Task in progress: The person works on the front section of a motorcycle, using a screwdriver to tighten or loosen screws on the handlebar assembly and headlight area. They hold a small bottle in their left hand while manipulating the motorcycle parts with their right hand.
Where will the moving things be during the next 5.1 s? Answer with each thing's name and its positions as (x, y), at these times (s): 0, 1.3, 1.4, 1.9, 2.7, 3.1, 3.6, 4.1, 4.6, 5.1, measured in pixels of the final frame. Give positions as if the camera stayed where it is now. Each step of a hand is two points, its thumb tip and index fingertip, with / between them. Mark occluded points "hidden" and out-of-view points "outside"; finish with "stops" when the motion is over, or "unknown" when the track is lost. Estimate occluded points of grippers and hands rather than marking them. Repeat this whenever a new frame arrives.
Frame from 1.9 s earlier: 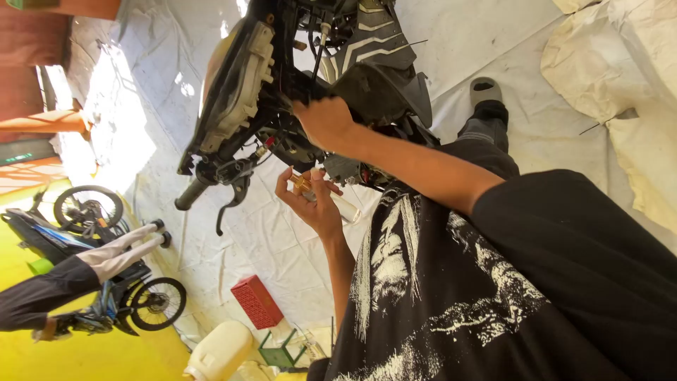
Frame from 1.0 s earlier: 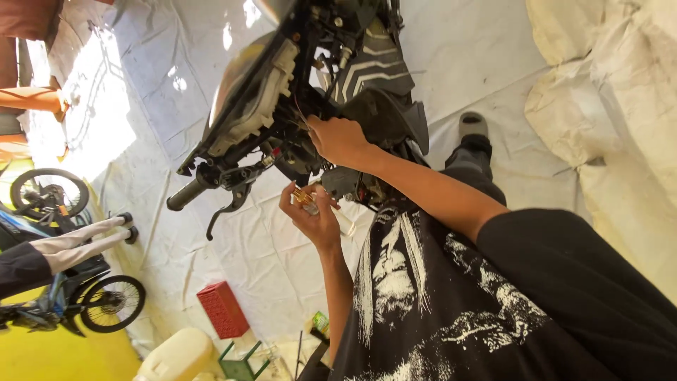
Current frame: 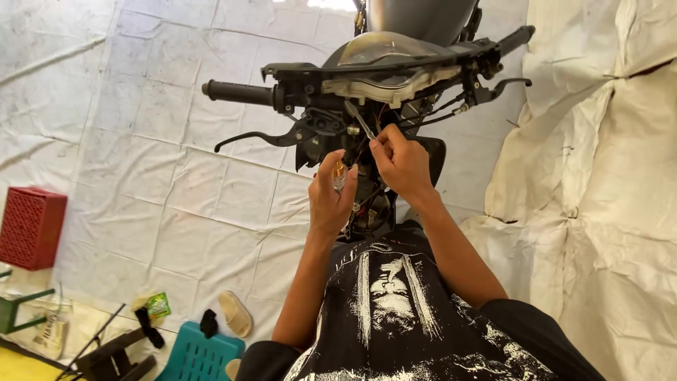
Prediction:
small clear spray bottle with gold cap: (338, 178) (287, 171) (281, 169) (279, 162) (282, 161) (338, 199) (325, 166) (300, 140) (299, 159) (317, 168)
gray toothbrush: (363, 124) (309, 115) (327, 120) (320, 117) (346, 104) (339, 94) (345, 80) (358, 77) (392, 105) (394, 126)
left hand: (355, 170)/(342, 152) (311, 171)/(292, 146) (303, 168)/(287, 145) (299, 161)/(286, 135) (302, 163)/(287, 140) (360, 195)/(345, 168) (346, 164)/(333, 138) (316, 155)/(317, 126) (317, 169)/(316, 139) (338, 181)/(338, 150)
right hand: (375, 144)/(380, 149) (322, 138)/(318, 129) (336, 142)/(336, 133) (329, 126)/(331, 120) (360, 112)/(361, 115) (357, 107)/(360, 107) (357, 101)/(363, 105) (362, 106)/(361, 104) (390, 133)/(389, 128) (402, 150)/(400, 146)

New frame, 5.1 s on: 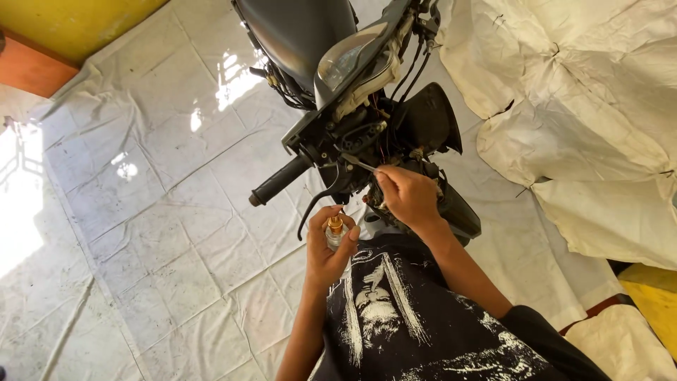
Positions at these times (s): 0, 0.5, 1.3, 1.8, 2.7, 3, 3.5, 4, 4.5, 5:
small clear spray bottle with gold cap: (335, 233) (332, 225) (327, 225) (328, 228) (357, 202) (353, 210) (339, 214) (322, 231) (328, 231) (327, 231)
gray toothbrush: (361, 163) (367, 158) (375, 146) (346, 177) (362, 164) (360, 165) (351, 173) (345, 175) stops
left hand: (357, 229)/(340, 208) (353, 223)/(334, 200) (348, 223)/(332, 200) (350, 226)/(333, 203) (377, 194)/(366, 181) (374, 207)/(365, 189) (361, 214)/(350, 197) (339, 232)/(324, 215) (346, 234)/(332, 215) (346, 232)/(334, 214)
right hand: (380, 173)/(376, 172) (385, 172)/(381, 170) (378, 161)/(374, 162) (349, 186)/(350, 194) (360, 181)/(353, 184) (360, 181)/(347, 185) (354, 193)/(341, 201) (348, 179)/(342, 192) (355, 180)/(345, 180) (354, 180)/(342, 183)

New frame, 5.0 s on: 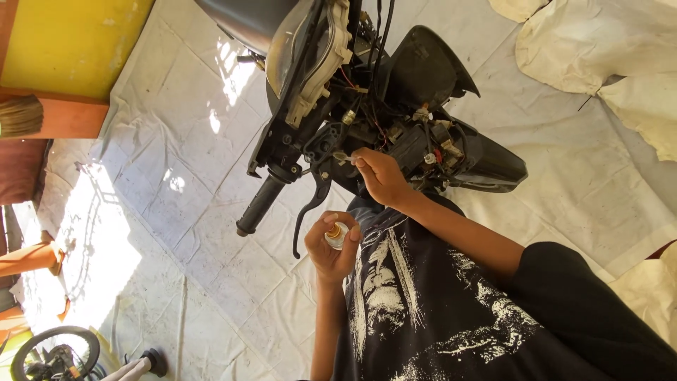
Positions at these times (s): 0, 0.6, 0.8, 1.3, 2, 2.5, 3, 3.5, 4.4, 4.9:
small clear spray bottle with gold cap: (336, 235) (342, 230) (344, 227) (349, 192) (345, 201) (350, 186) (350, 182) (346, 193) (337, 214) (341, 218)
gray toothbrush: (346, 158) (355, 133) (359, 136) (354, 126) (359, 130) (361, 135) (358, 137) (350, 145) (346, 130) (343, 128)
left hand: (358, 227)/(337, 216) (365, 221)/(344, 210) (367, 219)/(345, 205) (373, 178)/(353, 164) (371, 189)/(348, 174) (373, 174)/(352, 162) (376, 170)/(350, 155) (380, 181)/(361, 178) (354, 208)/(323, 191) (355, 213)/(327, 196)
right hand: (359, 156)/(348, 162) (368, 150)/(359, 158) (372, 153)/(365, 160) (371, 141)/(362, 150) (375, 139)/(370, 147) (378, 149)/(365, 164) (375, 151)/(365, 162) (363, 156)/(363, 164) (365, 139)/(372, 149) (361, 134)/(375, 149)

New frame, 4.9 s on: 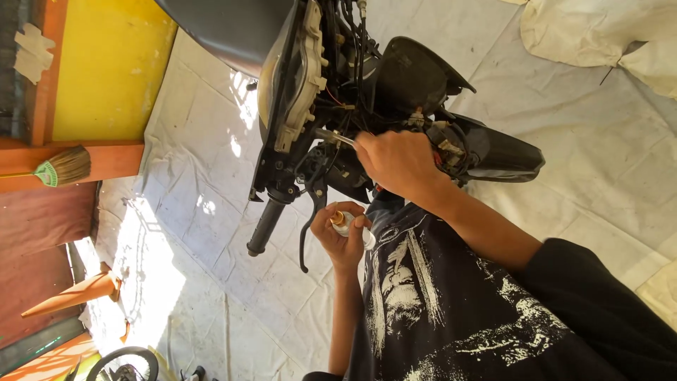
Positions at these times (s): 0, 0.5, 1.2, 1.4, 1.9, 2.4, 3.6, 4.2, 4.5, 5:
small clear spray bottle with gold cap: (348, 225) (342, 220) (314, 240) (306, 244) (295, 239) (319, 222) (307, 242) (300, 243) (299, 244) (301, 250)
gray toothbrush: (341, 138) (353, 139) (350, 145) (354, 151) (363, 161) (372, 180) (342, 189) (338, 189) (339, 191) (357, 193)
left hand: (361, 219)/(332, 206) (363, 210)/(332, 200) (338, 230)/(312, 218) (328, 236)/(306, 220) (320, 234)/(297, 212) (342, 218)/(326, 197) (329, 222)/(316, 199) (319, 228)/(302, 203) (317, 229)/(299, 204) (315, 234)/(296, 207)
right hand: (358, 141)/(375, 154) (377, 142)/(389, 154) (369, 160)/(375, 160) (375, 170)/(381, 167) (383, 177)/(383, 176) (393, 195)/(387, 191) (365, 199)/(361, 189) (360, 202)/(354, 201) (360, 204)/(351, 202) (378, 211)/(371, 206)

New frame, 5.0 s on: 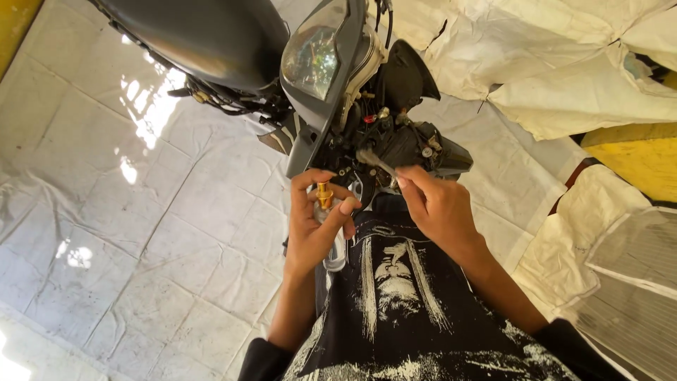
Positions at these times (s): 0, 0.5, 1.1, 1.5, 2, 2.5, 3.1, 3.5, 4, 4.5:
gray toothbrush: (381, 164) (378, 145) (400, 132) (396, 148) (399, 145) (396, 158) (380, 145) (383, 124) (383, 125) (374, 144)
left hand: (347, 202)/(325, 175) (352, 207)/(332, 179) (344, 207)/(321, 182) (341, 209)/(318, 186) (339, 206)/(316, 183) (340, 208)/(315, 184) (342, 204)/(318, 178) (343, 203)/(319, 178) (338, 207)/(314, 182) (332, 203)/(310, 178)
right hand: (404, 179)/(394, 176) (397, 158)/(396, 166) (420, 153)/(416, 159) (422, 164)/(411, 168) (420, 161)/(409, 158) (426, 166)/(414, 166) (393, 110)/(405, 121) (391, 103)/(397, 98) (386, 98)/(385, 105) (377, 120)/(373, 125)

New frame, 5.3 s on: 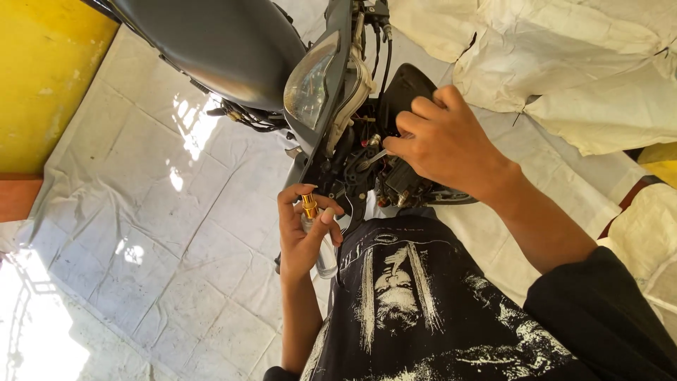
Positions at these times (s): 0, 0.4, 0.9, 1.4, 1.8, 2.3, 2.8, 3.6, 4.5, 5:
small clear spray bottle with gold cap: (318, 233) (324, 232) (326, 232) (332, 229) (336, 229) (344, 227) (363, 217) (375, 222) (340, 241) (379, 235)
gray toothbrush: (376, 158) (382, 150) (387, 152) (388, 153) (398, 147) (408, 140) (421, 135) (438, 137) (374, 172) (376, 164)
left hand: (329, 214)/(308, 188) (336, 214)/(317, 188) (337, 212)/(316, 187) (346, 212)/(326, 185) (348, 208)/(326, 181) (359, 207)/(336, 180) (385, 208)/(373, 188) (402, 220)/(387, 199) (372, 227)/(346, 216) (406, 219)/(379, 213)
right hand: (393, 136)/(389, 139) (410, 131)/(413, 141) (410, 133)/(422, 145) (396, 147)/(416, 142) (421, 130)/(422, 132) (427, 132)/(441, 135) (441, 134)/(447, 131) (451, 149)/(449, 144) (386, 177)/(384, 172) (389, 167)/(384, 162)

